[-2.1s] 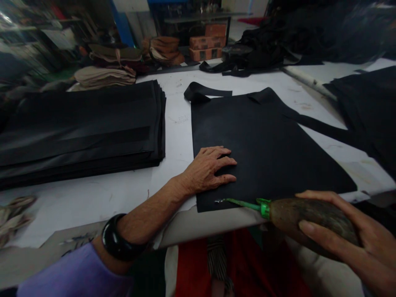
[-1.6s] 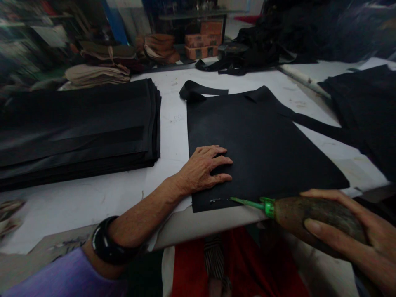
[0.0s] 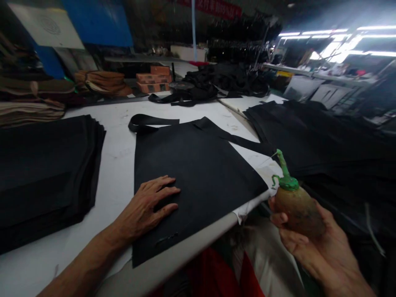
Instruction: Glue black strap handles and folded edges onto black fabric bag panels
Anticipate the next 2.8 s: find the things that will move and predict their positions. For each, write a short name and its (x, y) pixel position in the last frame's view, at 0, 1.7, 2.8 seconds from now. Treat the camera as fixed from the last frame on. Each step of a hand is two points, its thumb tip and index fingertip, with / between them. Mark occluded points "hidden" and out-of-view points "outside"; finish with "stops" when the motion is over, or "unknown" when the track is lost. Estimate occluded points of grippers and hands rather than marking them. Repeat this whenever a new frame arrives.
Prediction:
glue bottle with green nozzle: (296, 206) (307, 221) (308, 220)
left hand: (175, 205)/(179, 191) (231, 186)/(241, 178) (231, 186)/(241, 178)
right hand: (306, 197)/(283, 195) (309, 223)/(302, 209) (305, 218)/(302, 208)

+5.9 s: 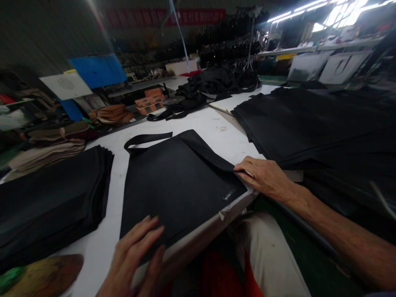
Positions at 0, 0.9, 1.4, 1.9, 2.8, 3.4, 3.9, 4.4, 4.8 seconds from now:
black strap: (212, 157) (215, 165) (213, 164) (211, 165) (208, 165) stops
right hand: (239, 174)/(235, 171) (241, 174)/(235, 173) (236, 180)/(235, 180) (231, 187)/(234, 179) (236, 183)/(233, 179) (242, 197)/(231, 199) (244, 199)/(231, 201) (244, 197)/(232, 199) (244, 195)/(232, 199)

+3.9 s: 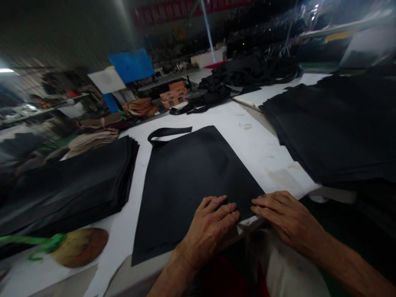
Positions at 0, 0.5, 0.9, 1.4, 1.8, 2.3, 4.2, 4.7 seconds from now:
left hand: (237, 229)/(242, 217) (232, 222)/(239, 220) (223, 212)/(238, 207) (217, 210)/(234, 198) (238, 227)/(244, 212) (236, 225)/(242, 212) unknown
right hand: (268, 213)/(251, 212) (269, 211)/(252, 210) (268, 208)/(252, 210) (268, 210)/(251, 210) (266, 211)/(249, 209) (280, 203)/(262, 200) (158, 145)/(160, 142) (148, 151)/(151, 148)

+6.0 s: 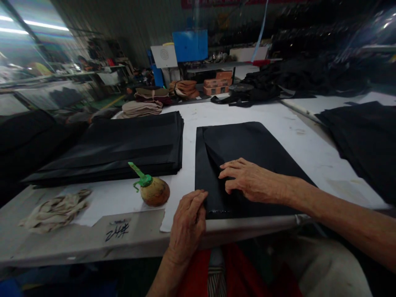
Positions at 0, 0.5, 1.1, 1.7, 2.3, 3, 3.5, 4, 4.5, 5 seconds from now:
left hand: (199, 205)/(209, 194) (196, 203)/(206, 191) (195, 210)/(215, 201) (196, 210)/(214, 202) (197, 207)/(212, 200) (208, 208)/(215, 205) (208, 208)/(215, 205) (207, 204)/(212, 198) (207, 204)/(212, 200) (208, 205)/(212, 203)
right hand: (239, 185)/(230, 195) (226, 190)/(215, 187) (253, 205)/(236, 200) (255, 204)/(238, 201) (249, 210)/(229, 210) (247, 211)/(229, 210) (248, 208)/(230, 208) (244, 211)/(227, 211) (246, 209)/(230, 210) (248, 207)/(234, 207)

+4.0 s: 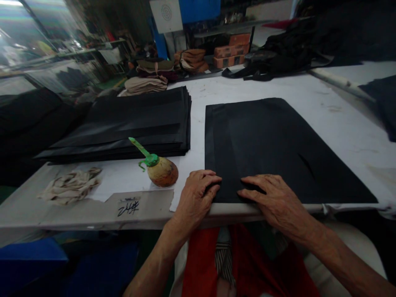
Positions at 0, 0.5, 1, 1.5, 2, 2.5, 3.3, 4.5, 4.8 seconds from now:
crumpled beige rag: (71, 184) (71, 184) (71, 184) (71, 184) (56, 194) (137, 191) (256, 186) (247, 204) (255, 212)
left hand: (217, 186)/(222, 181) (217, 187)/(223, 183) (217, 187)/(223, 186) (222, 191)/(225, 189) (218, 189)/(222, 187) (215, 188)/(223, 183) (214, 188)/(230, 182) (214, 190)/(233, 185) (215, 189)/(233, 185)
right hand: (258, 195)/(238, 194) (261, 194)/(242, 194) (265, 191)/(248, 191) (133, 225)/(103, 234) (54, 210)/(27, 204) unknown

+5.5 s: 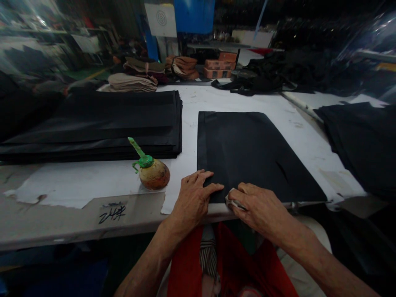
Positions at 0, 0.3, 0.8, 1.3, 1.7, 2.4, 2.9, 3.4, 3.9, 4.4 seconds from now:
crumpled beige rag: (234, 200) (220, 203) (243, 214) (231, 204) (247, 237) (266, 239) (271, 241) (266, 236) (244, 212) (241, 210)
right hand: (233, 204)/(232, 206) (222, 203)/(221, 203) (236, 204)/(241, 211) (230, 207)/(224, 204) (242, 232)/(238, 231) (264, 232)/(255, 221) (259, 225)/(244, 198) (245, 215)/(228, 193) (236, 192)/(236, 201) (248, 193)/(236, 191)

